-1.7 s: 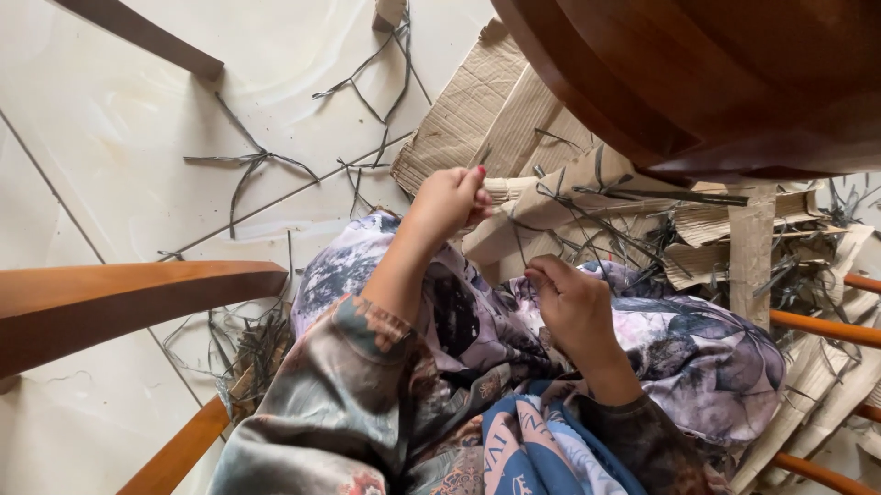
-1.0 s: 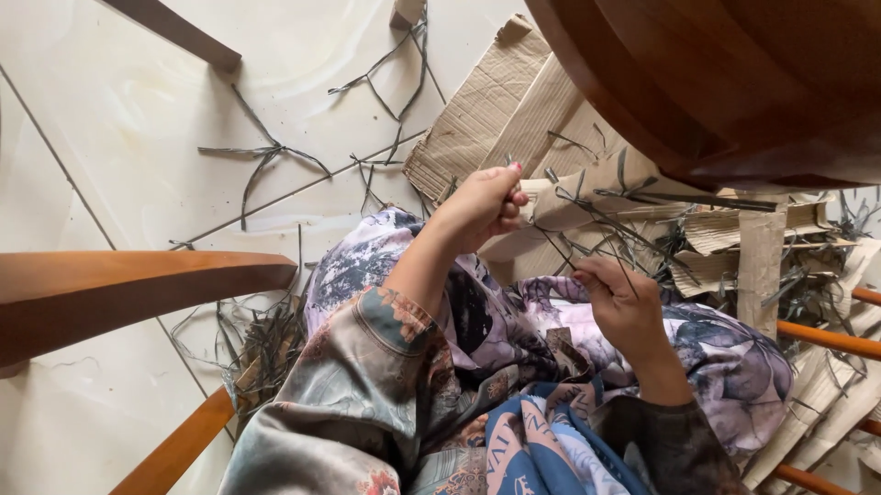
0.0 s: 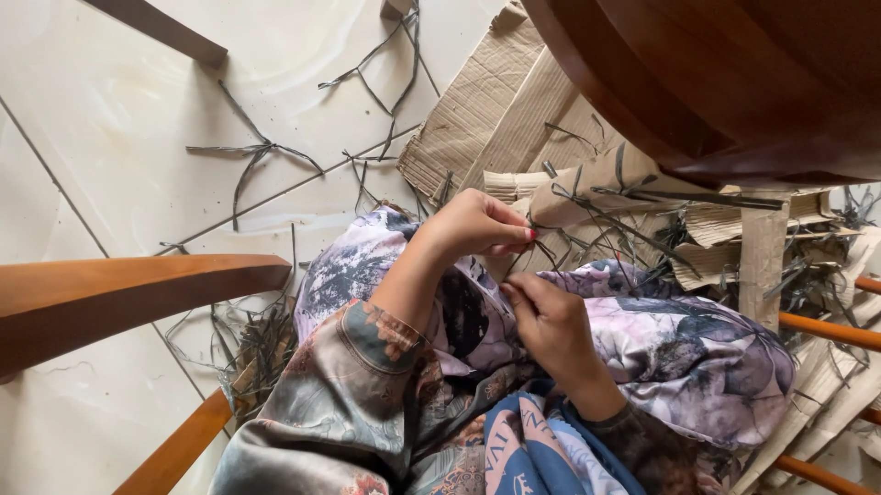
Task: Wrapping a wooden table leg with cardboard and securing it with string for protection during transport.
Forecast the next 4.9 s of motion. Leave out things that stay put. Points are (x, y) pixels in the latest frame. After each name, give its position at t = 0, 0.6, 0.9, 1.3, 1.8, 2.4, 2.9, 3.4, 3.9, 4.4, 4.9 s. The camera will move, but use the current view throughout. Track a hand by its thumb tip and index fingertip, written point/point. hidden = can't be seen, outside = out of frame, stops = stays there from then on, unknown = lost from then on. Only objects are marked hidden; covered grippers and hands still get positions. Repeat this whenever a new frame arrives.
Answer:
dark plastic string: (531, 234) (531, 232) (532, 231) (532, 231) (533, 232) (534, 236) (535, 229) (528, 206) stops
left hand: (531, 237)/(532, 227) (531, 240)/(531, 230) (533, 235)/(528, 231) (531, 239)/(524, 240) (523, 239)/(523, 229) (529, 249)/(525, 240) (502, 210)/(499, 199) (475, 268)/(466, 262) (471, 371)/(472, 328) (463, 343)/(454, 336) (461, 284)/(457, 276)
right hand: (499, 284)/(503, 282) (525, 241)/(530, 234) (526, 240)/(535, 237) (534, 239)/(538, 231) (538, 237)/(555, 237) (538, 243)/(549, 242) (599, 262)/(603, 249) (517, 302)/(526, 306) (475, 316)/(499, 316) (477, 323)/(488, 323) (597, 246)/(595, 243)

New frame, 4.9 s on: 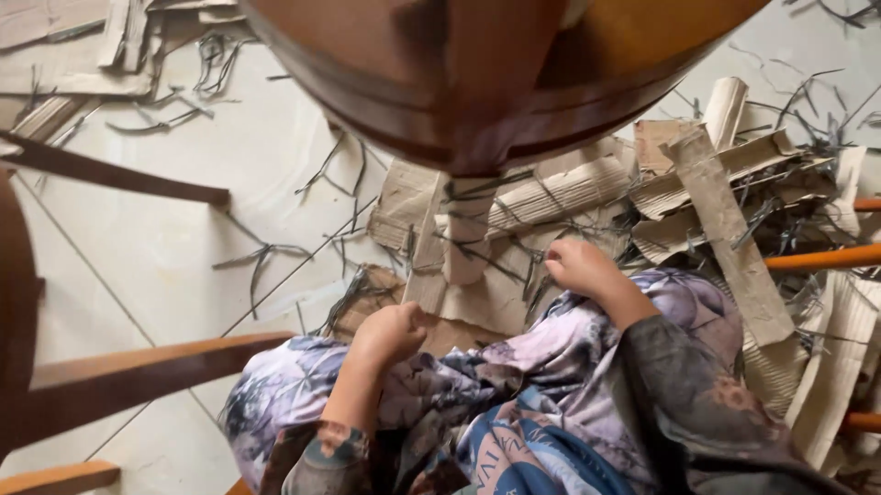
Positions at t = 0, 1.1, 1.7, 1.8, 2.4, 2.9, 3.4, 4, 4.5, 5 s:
thin dark plastic string: (530, 282) (476, 290) (486, 220) (485, 226) (474, 254) (466, 280) (464, 279) (447, 260) (450, 270) (454, 271)
left hand: (420, 327)/(421, 322) (440, 307)/(436, 317) (433, 252)/(431, 227) (416, 241)/(405, 210) (435, 253)/(438, 248) (449, 299)/(443, 300) (459, 281)/(467, 282) (454, 262)/(445, 261) (399, 249)/(395, 240) (457, 275)/(464, 282)
right hand: (546, 262)/(547, 259) (512, 284)/(511, 286) (537, 201)/(533, 194) (516, 205)/(511, 199) (496, 235)/(496, 242) (486, 287)/(482, 279) (460, 300)/(459, 292) (455, 278)/(451, 278) (468, 284)/(466, 283) (464, 286)/(459, 280)

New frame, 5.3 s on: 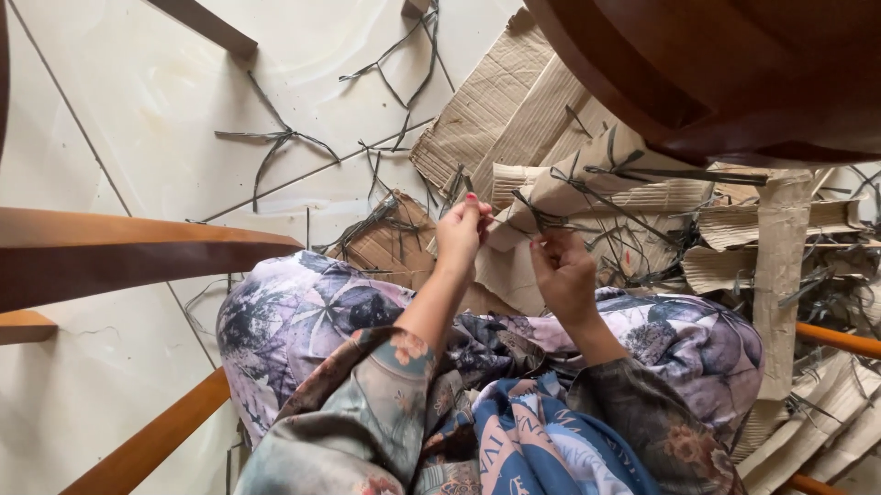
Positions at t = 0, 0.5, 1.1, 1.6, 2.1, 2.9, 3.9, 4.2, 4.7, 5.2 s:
left hand: (470, 193)/(489, 210) (471, 176)/(487, 196) (490, 192)/(494, 203) (513, 224)/(513, 232) (495, 215)/(498, 216) (511, 229)/(512, 228) (504, 237)/(510, 228) (511, 227)/(503, 230) (514, 231)/(504, 230) (500, 233)/(509, 222)
right hand: (536, 246)/(537, 242) (536, 245)/(542, 246) (506, 247)/(500, 242) (514, 255)/(508, 254) (515, 256)/(508, 256) (502, 258)/(496, 258) (508, 235)/(512, 229) (507, 240)/(514, 234) (509, 234)/(515, 231) (516, 235)/(524, 235)

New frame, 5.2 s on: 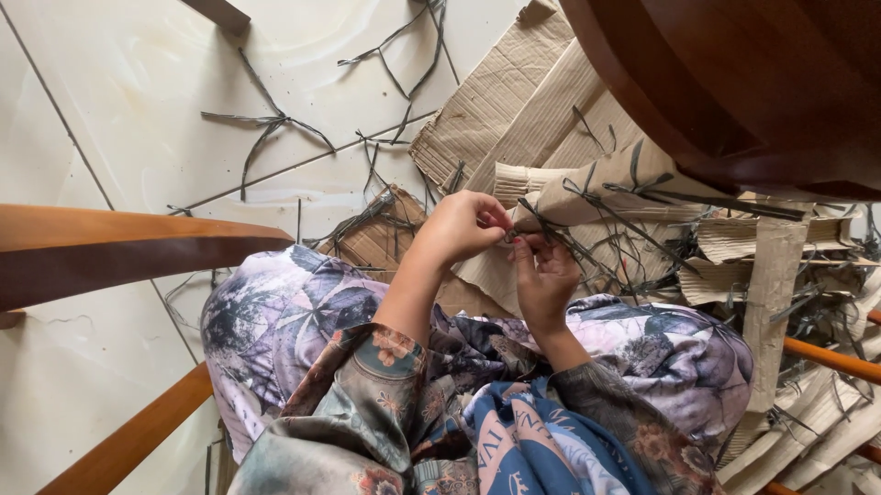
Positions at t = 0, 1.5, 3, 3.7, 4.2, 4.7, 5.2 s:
round wooden chair: (743, 89) (743, 89) (743, 89) outside outside outside outside
dark plastic string: (535, 214) (535, 214) (535, 214) (524, 186) (486, 188) (443, 155) (406, 105)
thin dark plastic string: (512, 237) (518, 234) (553, 238) hidden hidden hidden hidden
cardboard leg sleeve: (592, 193) (592, 193) (584, 188) (528, 186) (496, 180) (456, 144) (419, 94)
left hand: (502, 237)/(511, 226) (510, 232)/(508, 227) (577, 242)/(561, 157) (540, 223)/(531, 213) (500, 227)/(496, 220) (447, 203)/(444, 191) (406, 138)/(401, 131)
right hand: (518, 239)/(526, 240) (525, 243)/(528, 245) (566, 285)/(560, 266) outside outside outside/(834, 207) (764, 278)/(772, 161)

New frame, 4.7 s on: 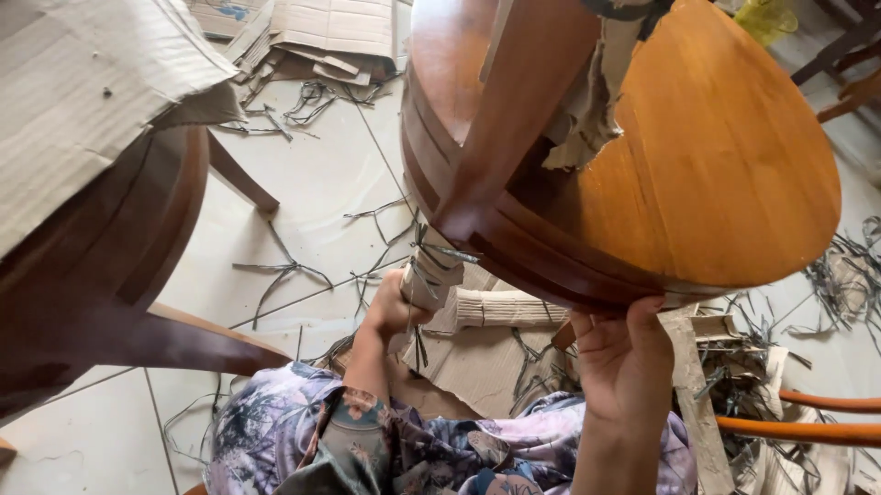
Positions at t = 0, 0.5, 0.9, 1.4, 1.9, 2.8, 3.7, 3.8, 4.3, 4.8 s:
round wooden chair: (613, 158) (581, 140) (579, 140) (589, 155) (576, 166) (511, 159) (504, 159) (507, 158) (542, 123) (535, 92)
dark plastic string: (423, 279) (397, 247) (388, 241) (372, 270) (372, 277) hidden hidden hidden hidden hidden
cardboard leg sleeve: (431, 272) (406, 241) (396, 232) (382, 255) (374, 257) (302, 224) (323, 233) (324, 230) (348, 189) (348, 185)
left hand: (428, 312)/(425, 303) (399, 267)/(395, 263) (395, 285)/(353, 248) (589, 369)/(565, 307) (579, 341)/(535, 281) (454, 308)/(369, 251) (493, 321)/(477, 314) (494, 322)/(473, 303) (501, 300)/(476, 288) (504, 288)/(488, 269)
right hand: (656, 296)/(630, 271) (578, 286)/(585, 248) (557, 278)/(558, 248) (560, 337)/(574, 338) (531, 333)/(546, 334) (446, 348)/(469, 338) (646, 253)/(629, 224) (656, 252)/(633, 223) (676, 212)/(634, 188) (506, 343)/(521, 315)

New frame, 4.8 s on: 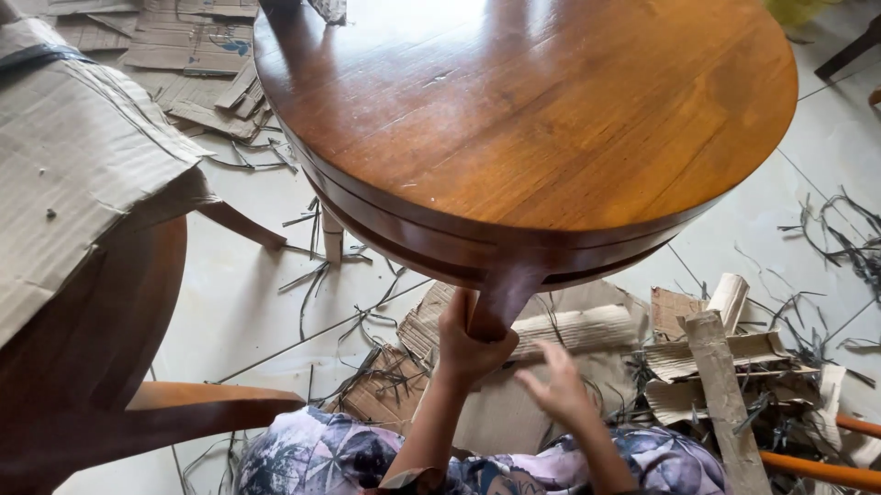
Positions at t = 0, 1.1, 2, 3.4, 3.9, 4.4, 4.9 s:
round wooden chair: (523, 124) (535, 180) (556, 213) (559, 242) stops
cardboard leg sleeve: (332, 234) (333, 242) hidden (350, 249) (350, 249) (350, 249) hidden
curled corrugated cardboard strip: (564, 331) (564, 331) hidden (507, 356) (510, 355) (494, 343) (475, 358)
left hand: (504, 331)/(486, 311) (495, 344)/(478, 311) (505, 352)/(483, 361) (475, 377)/(486, 374) (480, 371)/(487, 369) (453, 367)/(420, 322) (482, 452)/(461, 421)
right hand: (516, 375)/(533, 342) (518, 354)/(540, 335) (500, 359)/(503, 359) (499, 412)/(513, 373) (501, 373)/(505, 374) (497, 362)/(503, 351) (558, 407)/(557, 388)

